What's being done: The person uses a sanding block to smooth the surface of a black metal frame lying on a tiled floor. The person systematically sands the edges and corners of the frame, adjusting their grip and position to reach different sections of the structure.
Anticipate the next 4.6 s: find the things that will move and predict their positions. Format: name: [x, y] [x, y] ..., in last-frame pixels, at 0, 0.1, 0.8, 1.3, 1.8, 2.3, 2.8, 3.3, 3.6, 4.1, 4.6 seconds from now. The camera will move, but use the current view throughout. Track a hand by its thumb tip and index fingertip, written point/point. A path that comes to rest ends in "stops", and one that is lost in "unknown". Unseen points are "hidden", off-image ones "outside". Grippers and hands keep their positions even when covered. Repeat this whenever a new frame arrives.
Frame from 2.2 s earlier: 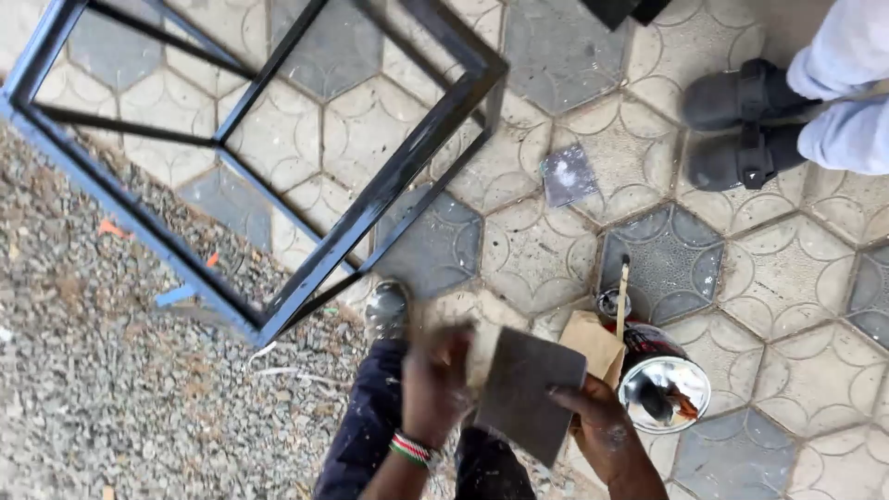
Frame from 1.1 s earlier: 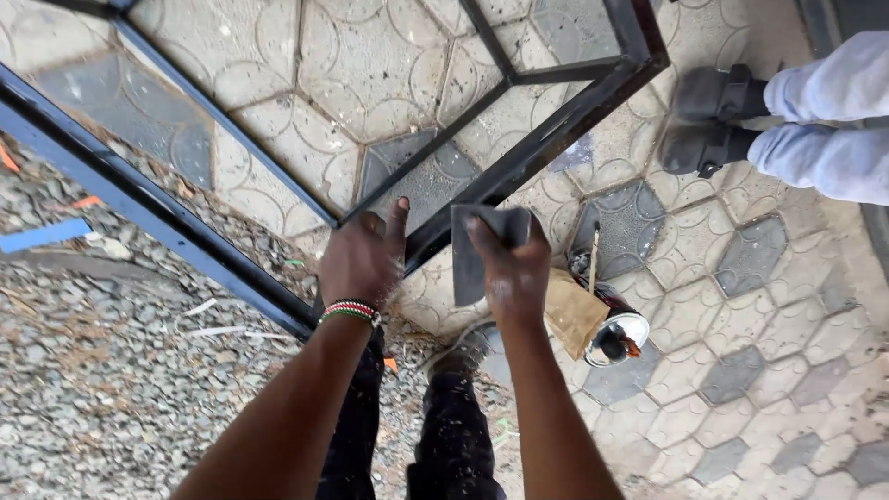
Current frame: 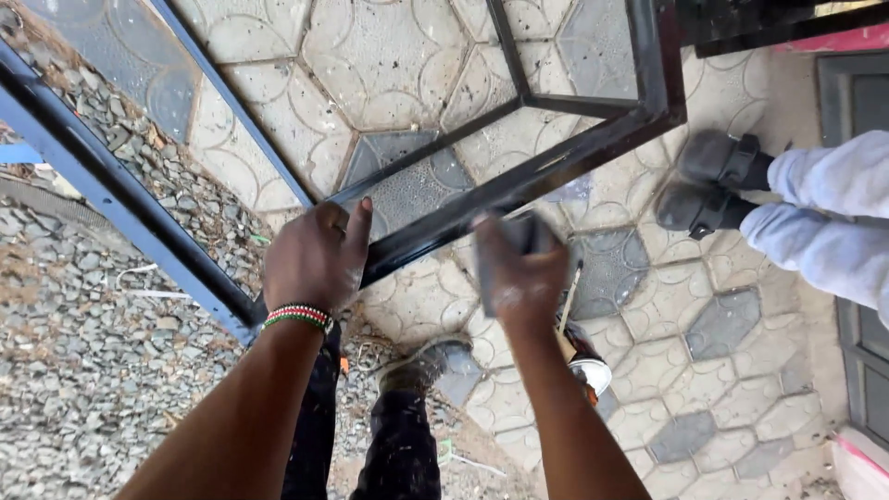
dark grey folded sandpaper: [510, 253] [531, 249] [529, 251] [521, 258] [503, 264] [484, 260] [530, 258] [512, 256] [501, 258] [500, 250] [667, 183]
left hand: [372, 200]/[354, 242] [370, 198]/[348, 244] [368, 196]/[351, 239] [367, 196]/[348, 249] stops
right hand: [475, 218]/[500, 235] [518, 202]/[528, 219] [500, 206]/[513, 231] [490, 214]/[505, 240] [470, 222]/[486, 245] [470, 221]/[473, 239] [511, 208]/[529, 224] [500, 205]/[512, 222] [486, 207]/[505, 229] [485, 203]/[509, 228] [660, 186]/[689, 175]

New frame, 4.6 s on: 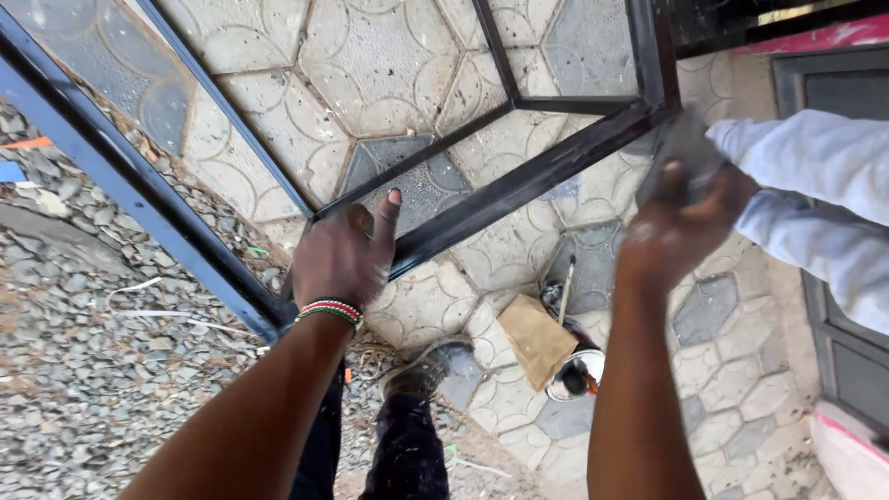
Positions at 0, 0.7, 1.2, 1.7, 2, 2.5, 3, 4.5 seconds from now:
dark grey folded sandpaper: [681, 167] [439, 262] [397, 316] [396, 321] [383, 329] [422, 302] [402, 321] [350, 348]
left hand: [397, 191]/[376, 252] [325, 204]/[343, 179] [299, 196]/[269, 218] [303, 199]/[270, 219] [304, 200]/[270, 225] [306, 199]/[270, 225] [305, 198]/[269, 222] [307, 199]/[275, 227]
right hand: [674, 170]/[701, 158] [422, 238]/[433, 239] [374, 311]/[404, 309] [380, 287]/[395, 299] [359, 294]/[369, 303] [403, 265]/[423, 280] [380, 280]/[397, 293] [330, 313]/[344, 328]

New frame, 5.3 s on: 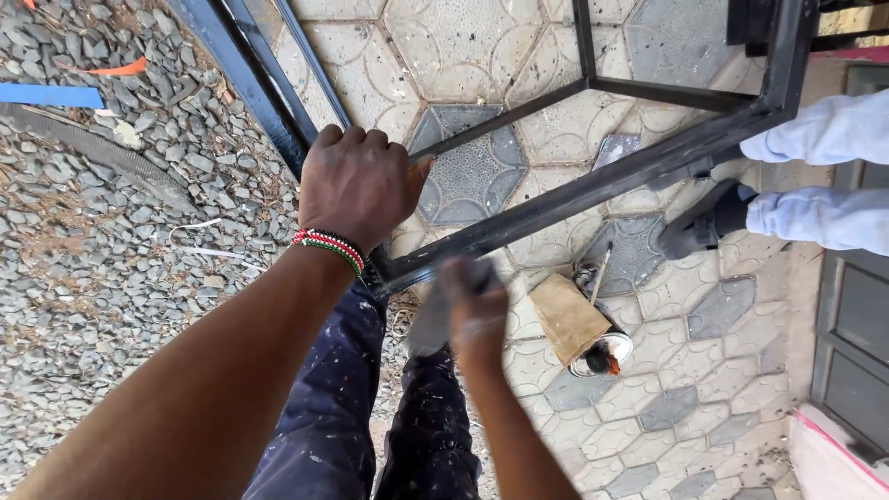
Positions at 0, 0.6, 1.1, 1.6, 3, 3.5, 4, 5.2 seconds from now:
dark grey folded sandpaper: [447, 300] [424, 309] [526, 259] [731, 193] [650, 103] [634, 111] [625, 114] [712, 86]
left hand: [430, 161]/[389, 175] [425, 161]/[388, 175] [429, 159]/[386, 176] [460, 127]/[446, 130] [687, 107]/[637, 95] [658, 118]/[625, 103] [644, 161]/[616, 53] [735, 95]/[698, 87]
right hand: [441, 261]/[451, 273] [394, 277]/[416, 279] [528, 218]/[533, 236] [761, 183]/[763, 171] [613, 180]/[587, 168] [590, 185]/[579, 182] [635, 169]/[610, 159] [607, 173]/[586, 164]

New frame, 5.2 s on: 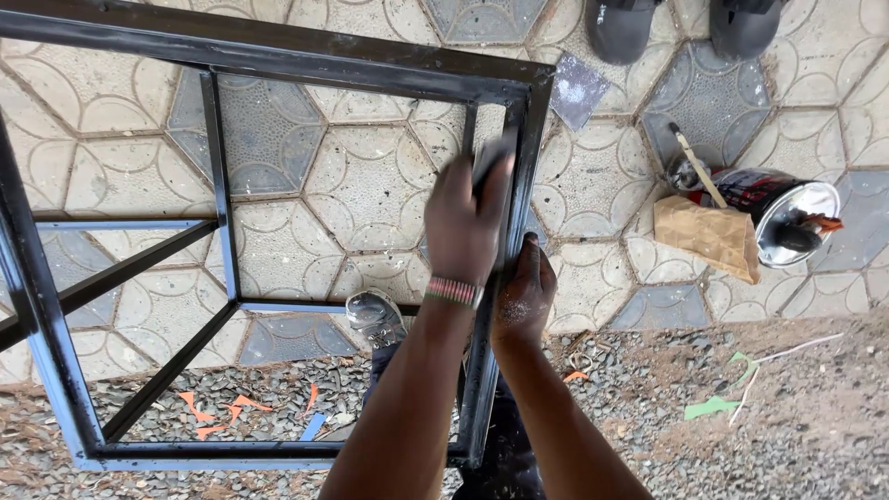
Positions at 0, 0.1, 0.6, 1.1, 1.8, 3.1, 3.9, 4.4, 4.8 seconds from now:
dark grey folded sandpaper: [488, 167] [489, 163] [474, 254] [477, 248] [488, 167] [466, 323] [485, 139] [484, 156] [482, 163]
left hand: [504, 162]/[487, 165] [508, 156]/[493, 156] [485, 244]/[473, 253] [493, 240]/[477, 244] [509, 159]/[496, 177] [477, 312]/[472, 300] [513, 119]/[498, 128] [494, 145]/[494, 155] [497, 156]/[484, 165]
right hand: [528, 241]/[504, 263] [531, 237]/[506, 262] [532, 248]/[510, 268] [530, 245]/[504, 269] [529, 252]/[501, 271] [533, 248]/[529, 240] [531, 252]/[508, 270] [528, 260]/[517, 246] [539, 260]/[511, 266]

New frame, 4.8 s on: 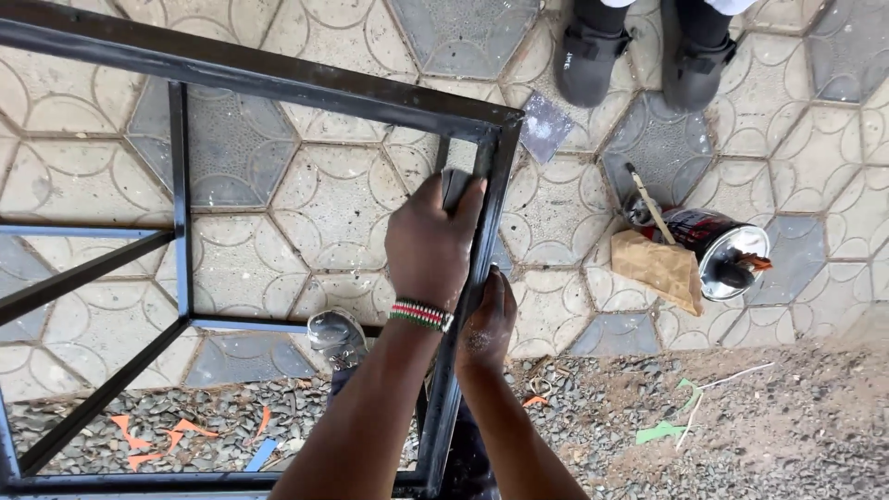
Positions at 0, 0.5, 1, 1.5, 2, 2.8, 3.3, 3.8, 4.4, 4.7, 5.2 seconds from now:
dark grey folded sandpaper: [460, 192] [469, 146] [459, 157] [448, 228] [395, 307] [394, 335] [397, 331] [385, 329] [392, 332] [367, 325] [547, 245]
left hand: [474, 186]/[461, 193] [487, 145]/[469, 142] [483, 151]/[472, 174] [478, 224]/[457, 245] [396, 307]/[396, 301] [377, 301]/[379, 312] [385, 309]/[389, 289] [370, 308]/[375, 288] [361, 298]/[377, 306] [347, 303]/[366, 288] [422, 296]/[458, 265]
right hand: [508, 286]/[481, 290] [501, 284]/[483, 266] [487, 285]/[484, 284] [501, 283]/[477, 285] [513, 251]/[524, 224] [471, 210]/[492, 158] [412, 208]/[461, 133] [403, 247]/[458, 185] [414, 262]/[439, 189] [341, 378]/[343, 314] [535, 278]/[540, 240]

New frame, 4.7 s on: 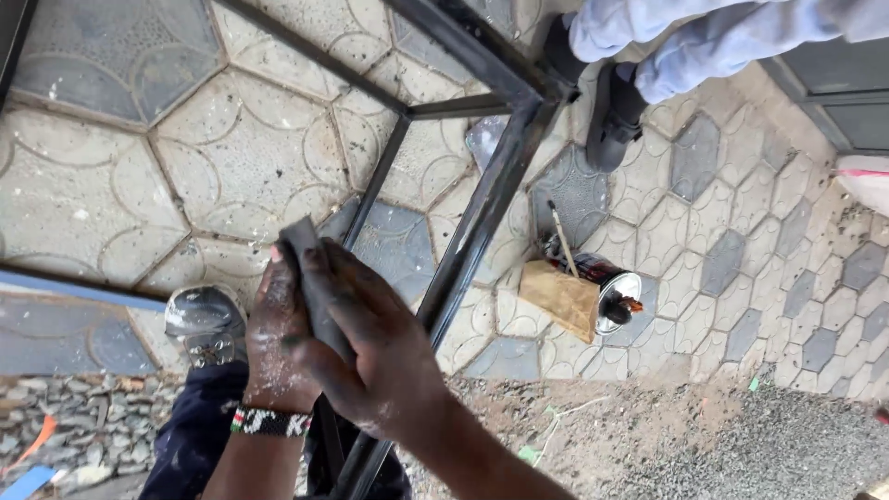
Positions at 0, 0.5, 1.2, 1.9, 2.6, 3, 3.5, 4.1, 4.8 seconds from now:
dark grey folded sandpaper: [317, 285] [566, 222] [528, 190] [544, 179] [512, 257] [479, 304] [436, 395] [466, 380] [437, 397]
left hand: [275, 259]/[305, 245] [406, 257]/[438, 236] [432, 271]/[450, 250] [430, 269]/[470, 293] [424, 282]/[444, 268] [415, 262]/[422, 262] [417, 268]/[449, 259] [419, 274]/[400, 310] [414, 308]/[431, 317]
right hand: [293, 343]/[311, 254] [545, 256]/[558, 216] [507, 202]/[525, 181] [522, 160]/[539, 166] [514, 218]/[498, 235] [455, 295]/[464, 278] [413, 379]/[433, 384] [475, 335]/[493, 323] [439, 362]/[456, 359]

